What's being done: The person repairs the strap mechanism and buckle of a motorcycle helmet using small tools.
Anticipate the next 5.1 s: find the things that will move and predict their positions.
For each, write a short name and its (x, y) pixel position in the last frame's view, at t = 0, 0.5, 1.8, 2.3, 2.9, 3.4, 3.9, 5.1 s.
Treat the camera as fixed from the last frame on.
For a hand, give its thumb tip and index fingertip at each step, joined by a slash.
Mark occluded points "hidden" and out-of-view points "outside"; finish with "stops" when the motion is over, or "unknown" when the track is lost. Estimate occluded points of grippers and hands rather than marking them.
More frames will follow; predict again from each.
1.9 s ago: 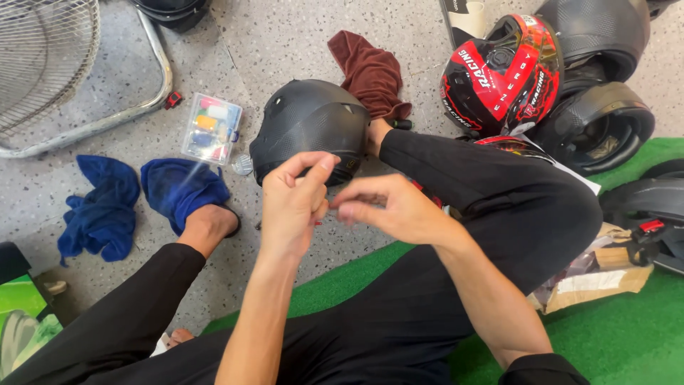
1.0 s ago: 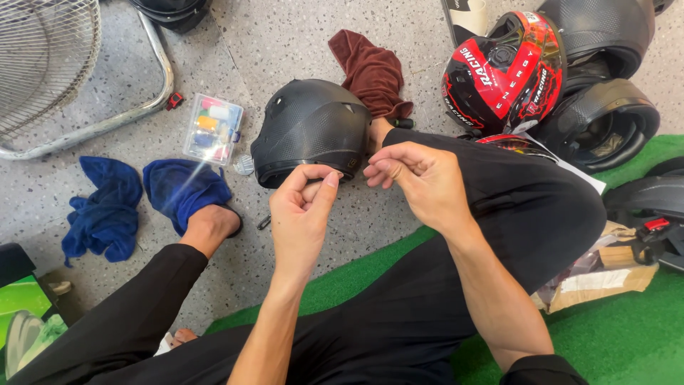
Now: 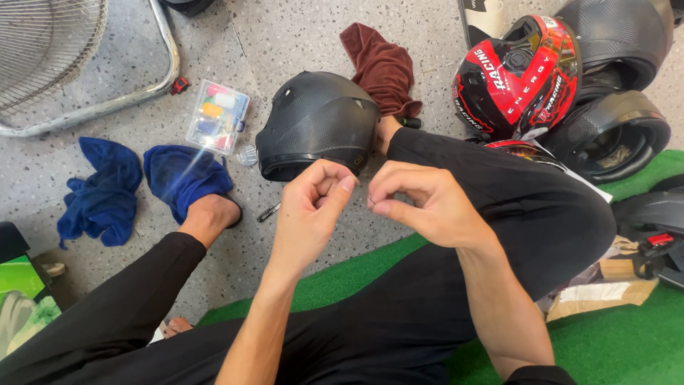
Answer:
sewing needle with black thread: (359, 183) (367, 185) (370, 167) (371, 172) (378, 175) (374, 173) (379, 180) (373, 175)
left hand: (350, 181)/(352, 184) (365, 196)/(365, 194) (364, 169)/(376, 182) (367, 178)/(371, 182) (374, 181)/(379, 183) (367, 175)/(379, 194) (374, 183)/(377, 188) (368, 177)/(374, 179)
right hand: (378, 210)/(374, 207) (386, 182)/(377, 175) (378, 175)/(388, 153) (380, 175)/(399, 140) (407, 162)/(412, 133) (381, 187)/(382, 160) (390, 183)/(393, 153) (395, 164)/(394, 166)

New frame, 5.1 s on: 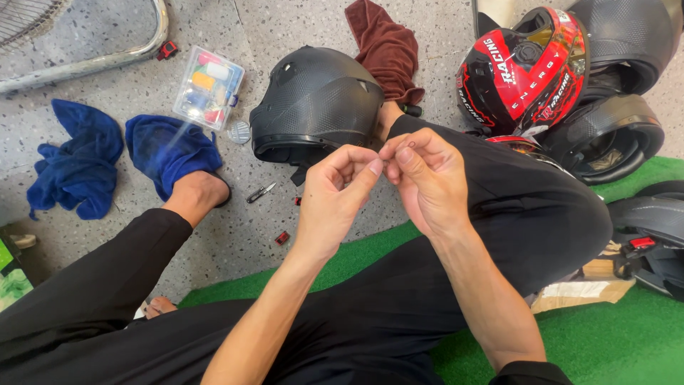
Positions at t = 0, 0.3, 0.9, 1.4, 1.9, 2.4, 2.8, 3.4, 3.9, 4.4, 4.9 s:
sewing needle with black thread: (384, 160) (386, 163) (393, 159) (391, 164) (386, 161) (385, 158) (373, 148) (379, 153) (385, 155) (376, 160) (380, 168)
left hand: (378, 162)/(384, 165) (384, 172)/(379, 160) (390, 172)/(387, 159) (388, 172)/(385, 164) (381, 167)/(378, 164) (379, 167)/(377, 163) (366, 153)/(368, 151) (365, 160)/(362, 158) (370, 160)/(367, 158) (369, 163)/(366, 163) (371, 171)/(368, 171)
right hand: (409, 151)/(406, 152) (404, 150)/(397, 139) (400, 153)/(420, 117) (402, 161)/(411, 122) (396, 163)/(412, 105) (399, 152)/(408, 117) (402, 148)/(389, 131) (402, 154)/(395, 151) (405, 157)/(400, 156) (378, 172)/(377, 147) (401, 153)/(400, 177)

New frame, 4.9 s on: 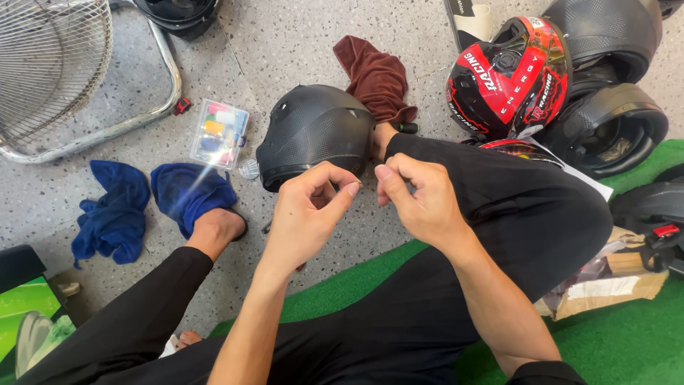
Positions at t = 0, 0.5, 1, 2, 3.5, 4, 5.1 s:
sewing needle with black thread: (363, 185) (366, 180) (366, 179) (372, 179) (367, 172) (357, 166) (356, 168)
left hand: (356, 189)/(353, 189) (363, 185)/(365, 184) (363, 187)/(361, 179) (364, 187)/(365, 174) (363, 178)/(365, 178) (355, 173)/(357, 168) (350, 172)/(355, 165)
right hand: (380, 169)/(385, 191) (387, 168)/(371, 162) (386, 168)/(378, 163) (383, 175)/(382, 143) (378, 175)/(394, 126) (378, 178)/(391, 131) (368, 177)/(370, 165)

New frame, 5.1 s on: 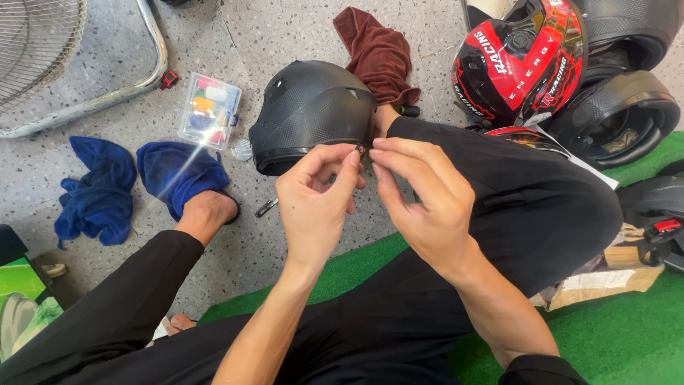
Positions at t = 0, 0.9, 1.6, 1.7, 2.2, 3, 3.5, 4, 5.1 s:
sewing needle with black thread: (362, 153) (375, 159) (376, 163) (375, 163) (364, 162) (364, 167) (352, 169) (353, 163) (346, 185)
left hand: (356, 157)/(361, 150) (369, 168)/(370, 157) (364, 171)/(367, 166) (362, 170)/(365, 166) (357, 166)/(361, 162) (353, 169)/(354, 168) (341, 171)/(341, 171) (344, 166)/(351, 167) (339, 188)/(344, 193)
right hand: (376, 164)/(378, 151) (384, 166)/(387, 155) (394, 160)/(390, 154) (394, 161)/(390, 154) (387, 172)/(372, 142) (381, 169)/(374, 173) (378, 171)/(376, 175) (370, 180)/(352, 157) (384, 159)/(365, 152)

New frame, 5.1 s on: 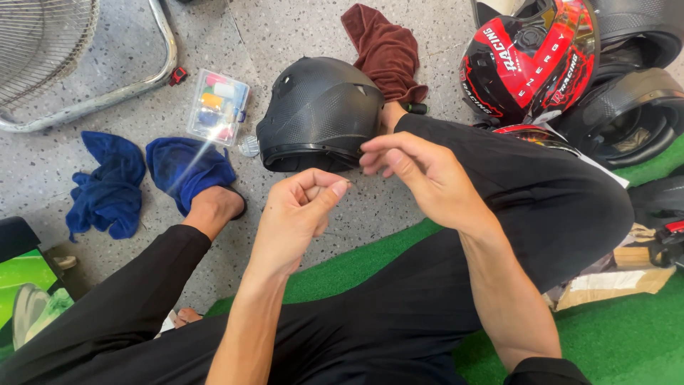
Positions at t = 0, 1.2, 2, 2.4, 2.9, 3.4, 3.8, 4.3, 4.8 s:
sewing needle with black thread: (348, 183) (338, 184) (340, 192) (332, 192) (338, 189) (338, 189) (324, 191) (322, 194) (327, 189)
left hand: (341, 185)/(346, 190) (331, 188)/(337, 191) (331, 196)/(333, 201) (320, 195)/(329, 198) (321, 194)/(328, 197) (319, 195)/(325, 199) (317, 195)/(321, 197) (313, 196)/(317, 196) (319, 192)/(335, 183)
right hand: (387, 157)/(368, 150) (379, 156)/(362, 148) (353, 181)/(350, 183) (365, 174)/(345, 169) (352, 190)/(348, 187) (352, 190)/(351, 188) (363, 173)/(345, 163) (339, 198)/(328, 192) (333, 194)/(332, 185)

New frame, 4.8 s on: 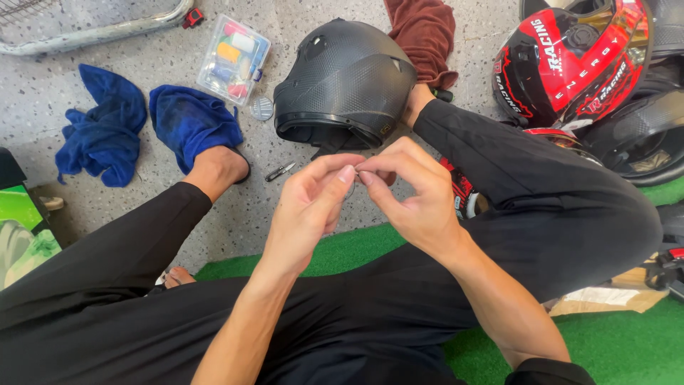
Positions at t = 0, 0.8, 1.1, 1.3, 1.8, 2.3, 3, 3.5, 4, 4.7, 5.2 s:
small black thread snips: (280, 171) (280, 171) (280, 171) (280, 171) (280, 171) (326, 165) (427, 152) (438, 155) (425, 157) (422, 158) (385, 163)
sewing needle with black thread: (356, 171) (354, 177) (352, 179) (346, 175) (232, 189) (253, 181) (383, 136) (416, 134) (424, 145) (419, 148) (379, 134)
left hand: (348, 173)/(363, 165) (351, 181)/(355, 180) (346, 182)/(350, 187) (340, 179)/(344, 182) (223, 192)/(230, 191) (243, 183)/(254, 180) (371, 135)/(379, 139) (404, 133)/(410, 135) (418, 152)/(421, 148) (415, 157)/(414, 153) (367, 135)/(378, 138)
right hand: (361, 177)/(363, 167) (360, 180)/(361, 170) (358, 181)/(362, 172) (354, 177)/(356, 167) (330, 173)/(323, 162) (282, 181)/(285, 182) (428, 167)/(421, 147) (435, 169)/(417, 146) (427, 174)/(413, 146) (422, 171)/(412, 147) (387, 169)/(394, 168)

